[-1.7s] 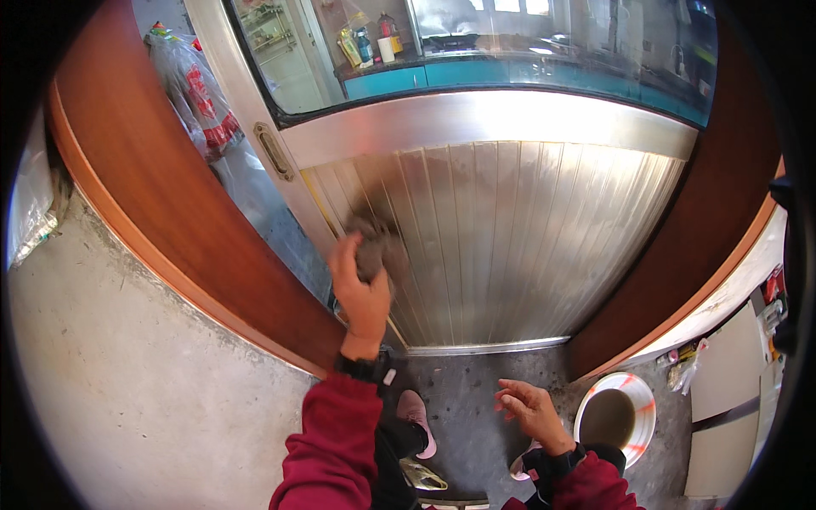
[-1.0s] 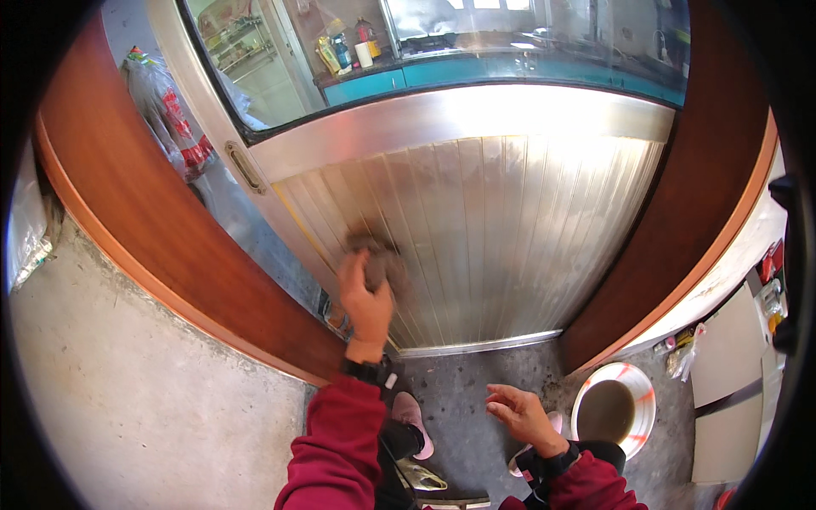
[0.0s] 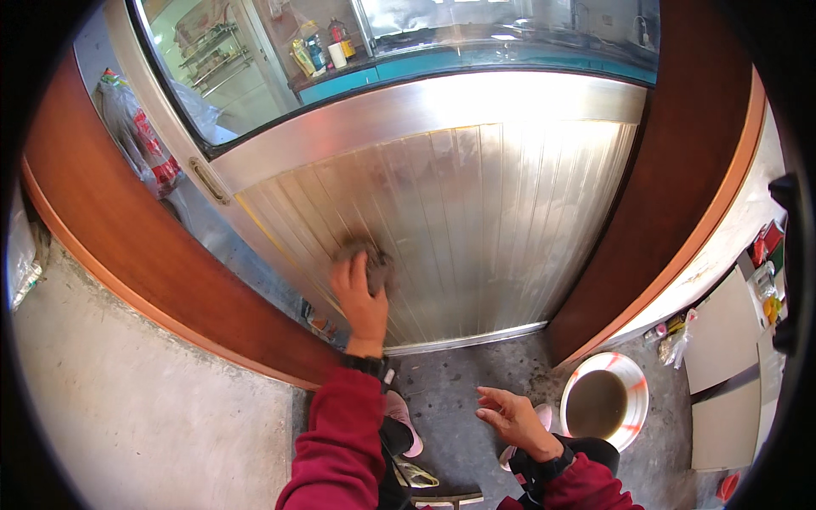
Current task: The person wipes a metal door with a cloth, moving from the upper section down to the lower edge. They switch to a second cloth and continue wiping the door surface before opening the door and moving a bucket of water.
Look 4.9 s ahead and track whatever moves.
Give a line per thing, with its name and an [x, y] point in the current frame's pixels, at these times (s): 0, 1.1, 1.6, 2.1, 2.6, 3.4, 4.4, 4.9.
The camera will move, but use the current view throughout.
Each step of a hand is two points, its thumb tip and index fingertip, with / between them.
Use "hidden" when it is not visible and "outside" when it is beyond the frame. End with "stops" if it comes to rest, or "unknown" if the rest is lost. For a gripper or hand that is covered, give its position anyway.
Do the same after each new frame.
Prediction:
gray-brown cleaning cloth: [365, 263] [413, 209] [352, 241] [370, 199] [334, 225] [311, 226] [323, 288] [311, 283]
left hand: [373, 281]/[364, 257] [418, 247]/[427, 217] [358, 263]/[365, 234] [375, 233]/[381, 197] [337, 250]/[335, 221] [316, 245]/[303, 216] [321, 295]/[314, 273] [310, 289]/[283, 272]
right hand: [477, 413]/[480, 390] [479, 415]/[483, 391] [476, 419]/[481, 395] [468, 419]/[473, 396] [471, 422]/[473, 400] [471, 425]/[473, 403] [470, 423]/[470, 402] [470, 432]/[470, 411]

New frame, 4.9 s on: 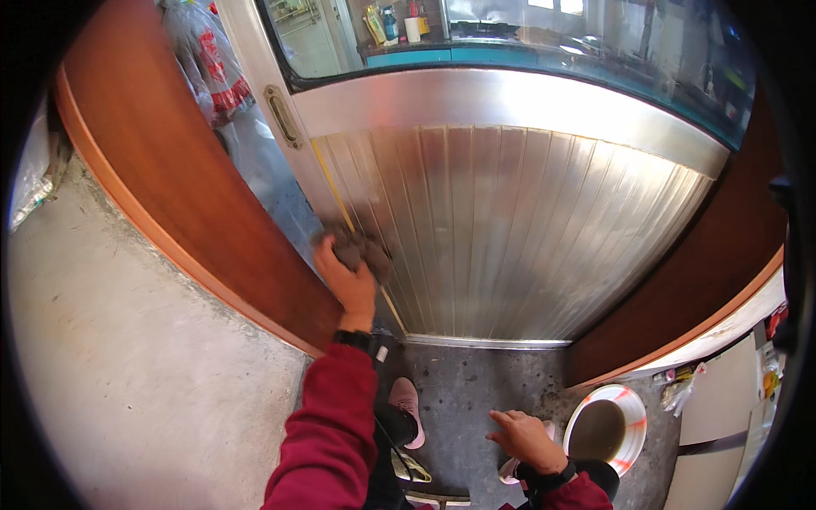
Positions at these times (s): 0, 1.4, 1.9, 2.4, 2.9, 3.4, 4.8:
gray-brown cleaning cloth: [360, 254] [304, 180] [344, 265] [395, 170] [374, 215] [386, 245] [379, 197]
left hand: [356, 259]/[332, 237] [290, 175]/[272, 151] [346, 271]/[338, 248] [404, 205]/[412, 165] [378, 236]/[377, 207] [380, 257]/[379, 232] [372, 213]/[367, 181]
right hand: [487, 437]/[492, 416] [479, 435]/[483, 416] [470, 431]/[475, 412] [472, 436]/[476, 417] [486, 441]/[491, 422] [477, 442]/[484, 424] [479, 445]/[487, 426]

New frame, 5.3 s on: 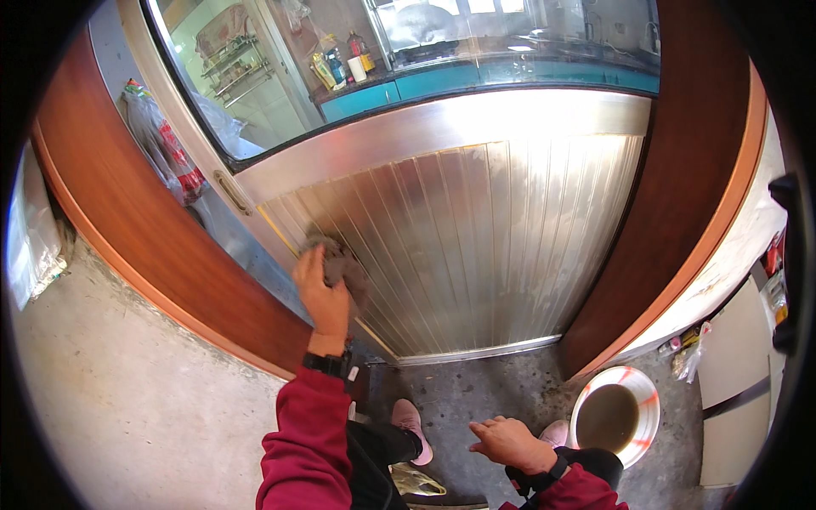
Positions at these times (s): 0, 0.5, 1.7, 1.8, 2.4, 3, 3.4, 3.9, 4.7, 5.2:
gray-brown cleaning cloth: [337, 268] [330, 272] [354, 304] [333, 278] [366, 323] [375, 317] [330, 243] [437, 377] [435, 385] [333, 214]
left hand: [333, 273]/[322, 248] [330, 284]/[326, 255] [355, 320]/[355, 291] [332, 295]/[329, 266] [363, 324]/[358, 300] [374, 326]/[375, 302] [324, 253]/[316, 225] [426, 369]/[428, 354] [341, 308]/[312, 296] [349, 307]/[329, 283]
right hand: [470, 449]/[477, 432] [470, 449]/[478, 433] [471, 447]/[478, 430] [471, 448]/[478, 430] [471, 448]/[478, 430] [472, 448]/[478, 430] [473, 448]/[478, 430] [453, 423]/[472, 374] [430, 397]/[435, 366] [336, 232]/[320, 215]

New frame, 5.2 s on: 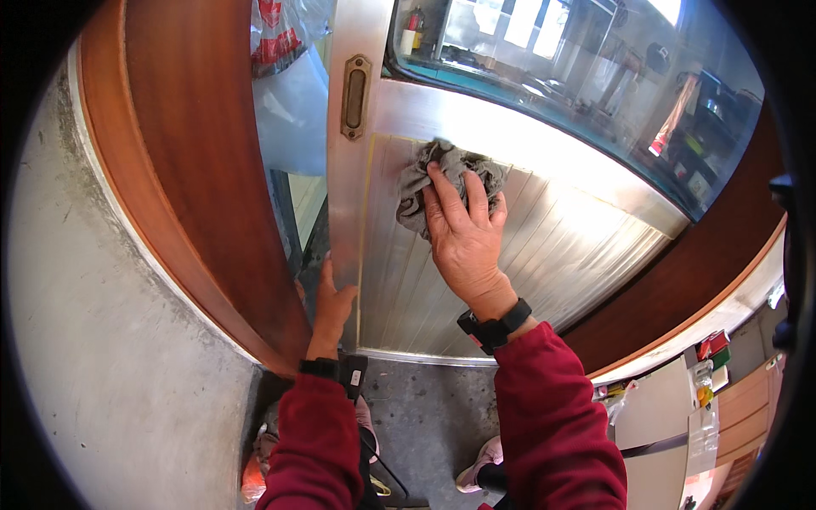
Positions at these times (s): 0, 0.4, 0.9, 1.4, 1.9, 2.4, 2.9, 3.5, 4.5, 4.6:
gray-brown cleaning cloth: [444, 189] [409, 298] [403, 208] [409, 299] [411, 207] [406, 232] [402, 295] [448, 353] [432, 201] [427, 210]
left hand: [353, 285]/[331, 250] [351, 286]/[333, 250] [351, 295]/[335, 251] [353, 291]/[335, 249] [353, 293]/[338, 250] [353, 291]/[339, 250] [360, 288]/[338, 248] [437, 349]/[434, 327] [362, 281]/[338, 247] [363, 281]/[337, 247]
right hand: [433, 208]/[430, 183] [404, 325]/[398, 312] [411, 231]/[396, 203] [414, 321]/[396, 304] [407, 222]/[403, 200] [415, 250]/[411, 226] [404, 316]/[394, 301] [444, 347]/[442, 333] [442, 227]/[424, 182] [440, 231]/[411, 200]

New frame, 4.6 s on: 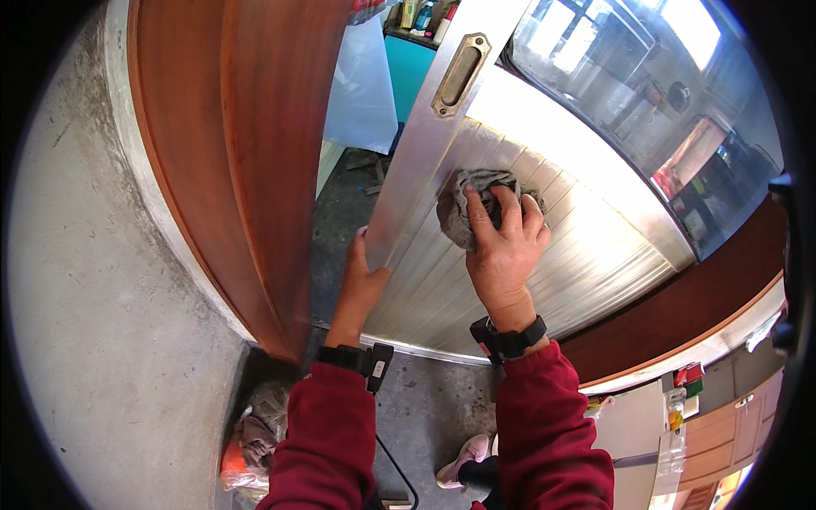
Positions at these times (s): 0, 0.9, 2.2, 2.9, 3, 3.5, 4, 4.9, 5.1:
gray-brown cleaning cloth: [482, 205] [443, 238] [486, 198] [488, 202] [457, 224] [467, 197] [441, 231] [452, 221] [430, 257]
left hand: [383, 266]/[359, 226] [381, 272]/[365, 229] [377, 275]/[367, 230] [372, 272]/[365, 230] stops
right hand: [488, 228]/[470, 193] [431, 253]/[432, 245] [480, 219]/[480, 205] [482, 223]/[484, 207] [442, 243]/[442, 232] [458, 221]/[459, 203] [437, 249]/[433, 229] [441, 245]/[440, 232] [412, 276]/[409, 266]

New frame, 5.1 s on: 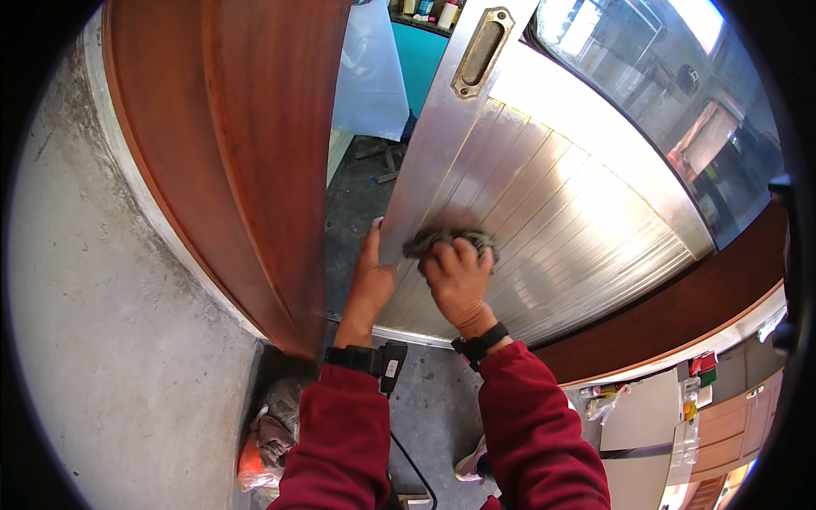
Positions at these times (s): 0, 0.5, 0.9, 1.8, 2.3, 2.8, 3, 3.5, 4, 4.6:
gray-brown cleaning cloth: [449, 247] [462, 233] [471, 217] [443, 253] [448, 219] [459, 262] [516, 202] [485, 233] [473, 245] [456, 266]
right hand: [430, 268]/[427, 258] [443, 261]/[444, 254] [464, 240]/[463, 230] [427, 271]/[426, 264] [434, 239]/[434, 231] [445, 284]/[446, 278] [499, 224]/[500, 216] [471, 254]/[474, 249] [470, 260]/[468, 250] [451, 276]/[449, 263]

